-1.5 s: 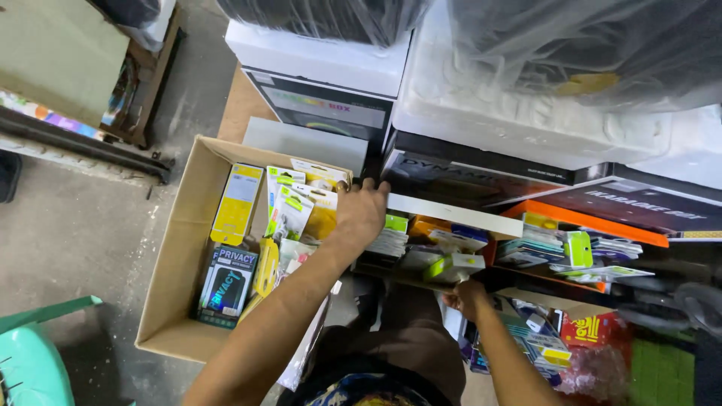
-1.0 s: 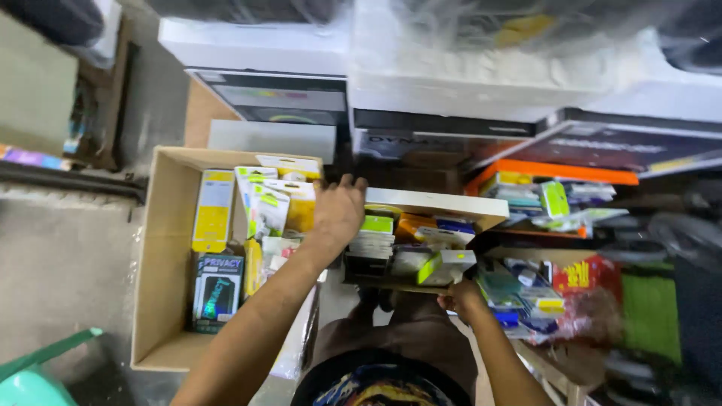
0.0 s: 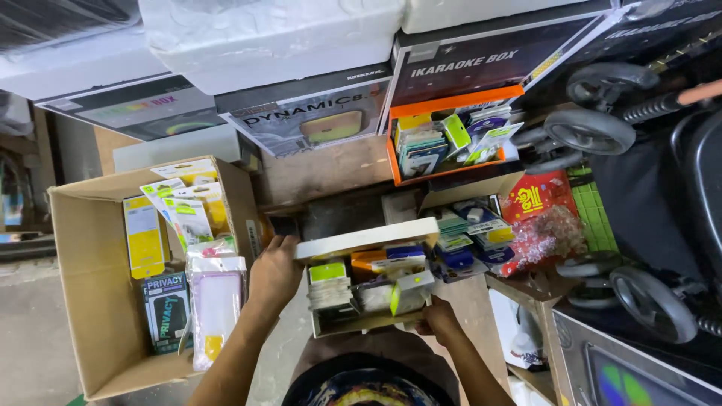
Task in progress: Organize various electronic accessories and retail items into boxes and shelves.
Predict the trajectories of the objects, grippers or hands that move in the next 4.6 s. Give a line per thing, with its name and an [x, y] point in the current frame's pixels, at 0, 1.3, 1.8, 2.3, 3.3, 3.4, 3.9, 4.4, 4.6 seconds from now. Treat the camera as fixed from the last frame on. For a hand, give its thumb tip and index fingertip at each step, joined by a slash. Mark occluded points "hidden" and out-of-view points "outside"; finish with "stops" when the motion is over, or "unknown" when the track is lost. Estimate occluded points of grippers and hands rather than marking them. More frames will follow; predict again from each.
white-lidded cardboard box of accessories: [368, 279] [516, 231] [502, 222] [496, 218] [404, 235] [375, 228] [317, 178] [309, 162] [308, 157]
left hand: [300, 258]/[296, 247] [452, 194]/[461, 175] [451, 189]/[455, 171] [449, 191]/[450, 174] [330, 219]/[334, 200] [298, 207]/[298, 193] [254, 157]/[250, 140] [225, 150]/[222, 133] [231, 154]/[219, 129]
right hand: [423, 309]/[416, 297] [549, 276]/[543, 274] [548, 273]/[542, 269] [539, 267]/[535, 266] [468, 288]/[467, 283] [438, 276]/[437, 268] [387, 237]/[386, 229] [388, 208]/[384, 204] [387, 201]/[384, 201]

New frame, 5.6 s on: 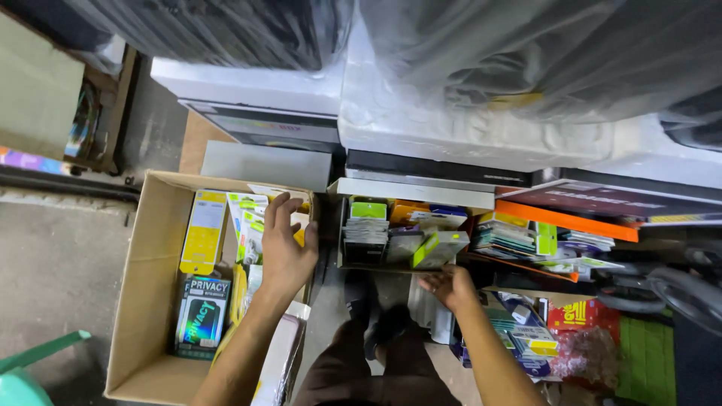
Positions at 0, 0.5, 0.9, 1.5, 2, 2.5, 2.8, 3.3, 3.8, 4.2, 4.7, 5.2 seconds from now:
white-lidded cardboard box of accessories: [406, 228] [391, 234] stops
bundle of bagged purple phone cases: [284, 355] [284, 355] [284, 355] [284, 355] [284, 355] [242, 355] [247, 340] [238, 360] stops
green and white cable pack: [253, 235] [253, 235] [253, 235] [253, 235] [253, 235] [253, 235] [253, 235] [253, 235] [253, 235] [253, 235] [253, 235] [242, 249]
rounded yellow accessory packs: [238, 295] [238, 295] [238, 295] [238, 295] [238, 295] [238, 295] [238, 295] [232, 297] [225, 300] [226, 303] [214, 327] [214, 327]
left hand: [311, 225]/[300, 200] [313, 280]/[303, 252] [314, 296]/[302, 268] [311, 306]/[300, 280] [186, 345]/[168, 332] [290, 362]/[238, 318] [283, 353]/[236, 311] [232, 329]/[222, 311] [227, 324]/[231, 314] [231, 312]/[233, 301] [231, 236]/[229, 229] [230, 214]/[232, 210]
right hand: [444, 265]/[436, 263] [489, 260]/[478, 259] [492, 261]/[493, 250] [501, 270]/[495, 265] [483, 297]/[475, 299] [452, 302]/[451, 293] [442, 321]/[442, 312] [421, 340]/[423, 330] [411, 336]/[413, 325] [407, 336]/[410, 328] [422, 358]/[428, 348] [420, 361]/[427, 351]

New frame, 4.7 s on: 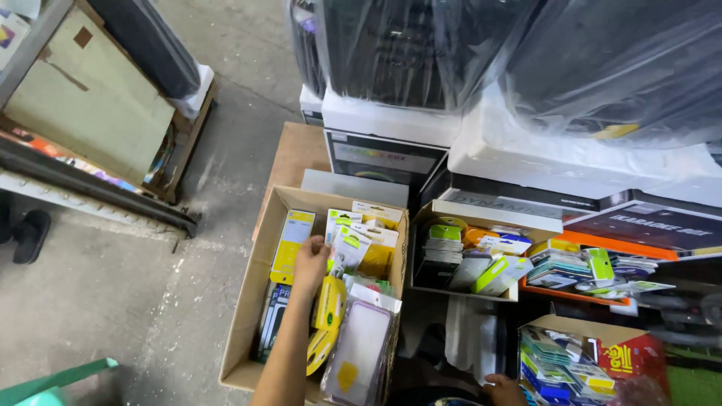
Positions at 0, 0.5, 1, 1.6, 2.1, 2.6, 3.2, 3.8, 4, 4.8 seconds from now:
flat yellow screen protector box: [292, 246] [292, 246] [292, 246] [292, 246] [292, 246] [299, 235] [297, 237] [307, 235] [304, 249] [278, 331]
left hand: [329, 244]/[324, 239] [330, 225]/[329, 222] [331, 237]/[329, 233] [341, 222]/[341, 212] [327, 221]/[327, 217] [310, 242]/[303, 236] [312, 270]/[290, 254] [320, 267]/[284, 254] [313, 274]/[280, 268] [287, 315]/[266, 315]
right hand: [480, 385]/[483, 375] [478, 388]/[482, 379] [478, 376]/[480, 368] [482, 370]/[484, 363] [484, 372]/[487, 365] [484, 371]/[485, 364] [483, 366]/[483, 361] [487, 373]/[486, 370] [483, 368]/[485, 362] [471, 366]/[471, 359]

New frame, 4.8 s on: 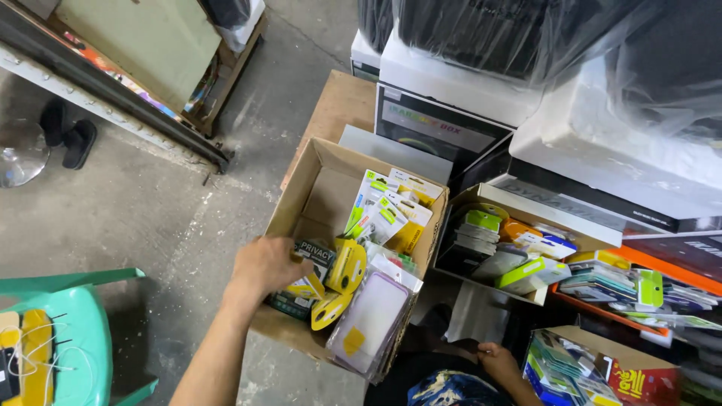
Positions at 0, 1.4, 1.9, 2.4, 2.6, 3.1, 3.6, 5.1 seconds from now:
flat yellow screen protector box: [302, 280] hidden [340, 245] stops
green and white cable pack: [379, 222] [379, 222] [379, 222] [379, 222] [397, 224] [358, 226] [309, 259] [257, 297]
green and white cable pack: [370, 194] [373, 192] [366, 202] [382, 200] [374, 200] [349, 210] [293, 237] [314, 269]
left hand: [310, 265]/[288, 260] [368, 194]/[366, 182] [375, 214]/[374, 204] [385, 230]/[364, 180] [377, 230]/[386, 208] [342, 228]/[339, 221] [268, 253]/[264, 252] [310, 256]/[296, 242]
right hand: [474, 351]/[475, 345] [473, 340]/[473, 328] [470, 310]/[468, 300] [448, 283]/[460, 254] [433, 287]/[442, 257] [422, 306]/[408, 273] [416, 300]/[407, 263] [422, 298]/[413, 257]

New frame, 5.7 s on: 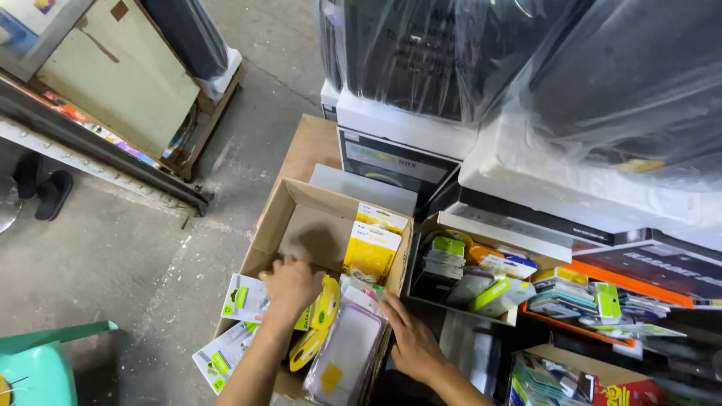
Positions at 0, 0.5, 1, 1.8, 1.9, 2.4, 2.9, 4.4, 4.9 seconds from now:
yellow charger packs: [370, 251] [371, 254] [324, 246] [279, 218] [279, 217] [281, 220] [285, 220] [274, 213] [274, 213]
yellow pack with white charger: [380, 220] [380, 220] [380, 220] [380, 220] [380, 220] [380, 220] [380, 220] [308, 228] [296, 223]
left hand: [322, 277]/[303, 264] [362, 238]/[356, 231] [314, 248]/[317, 239] [271, 231]/[274, 232] [272, 230]/[275, 235] [272, 231]/[274, 233] [286, 237]/[286, 243] [296, 243]/[292, 239] [283, 237]/[278, 238]

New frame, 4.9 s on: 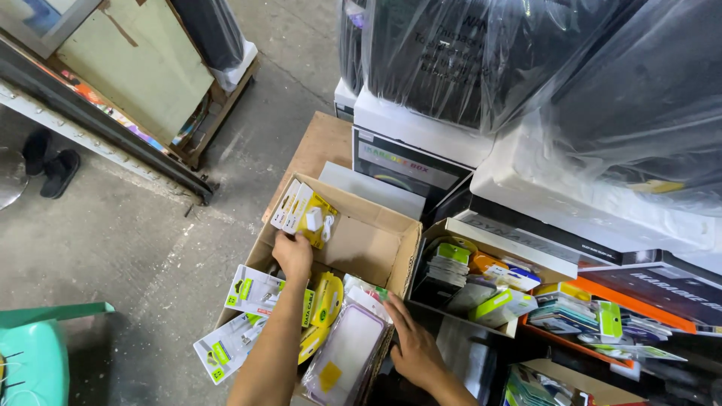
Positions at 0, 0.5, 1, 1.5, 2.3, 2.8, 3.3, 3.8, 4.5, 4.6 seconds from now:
bundle of bagged purple phone cases: [347, 347] [347, 347] [347, 347] [371, 355] [355, 361] [364, 370] [359, 375] [364, 372] stops
white and orange accessory pack: [511, 276] [511, 276] [511, 276] [511, 276] [513, 278] [514, 282] [523, 283] [553, 301] [587, 333] [584, 343]
left hand: [298, 232]/[292, 232] [304, 242]/[285, 236] [341, 261]/[331, 250] [375, 286]/[375, 276] [384, 325]/[382, 310] [390, 347]/[384, 335] [402, 333]/[398, 322] [417, 322]/[413, 308] [487, 339]/[474, 304] [506, 347]/[493, 307]
right hand: [397, 346]/[389, 300] [399, 342]/[391, 297] [402, 331]/[403, 286] [410, 339]/[409, 301] [519, 281]/[518, 276] [519, 282]/[523, 278] [532, 281]/[531, 272] [562, 291]/[563, 288] [593, 305]/[590, 300] [575, 312]/[575, 307]

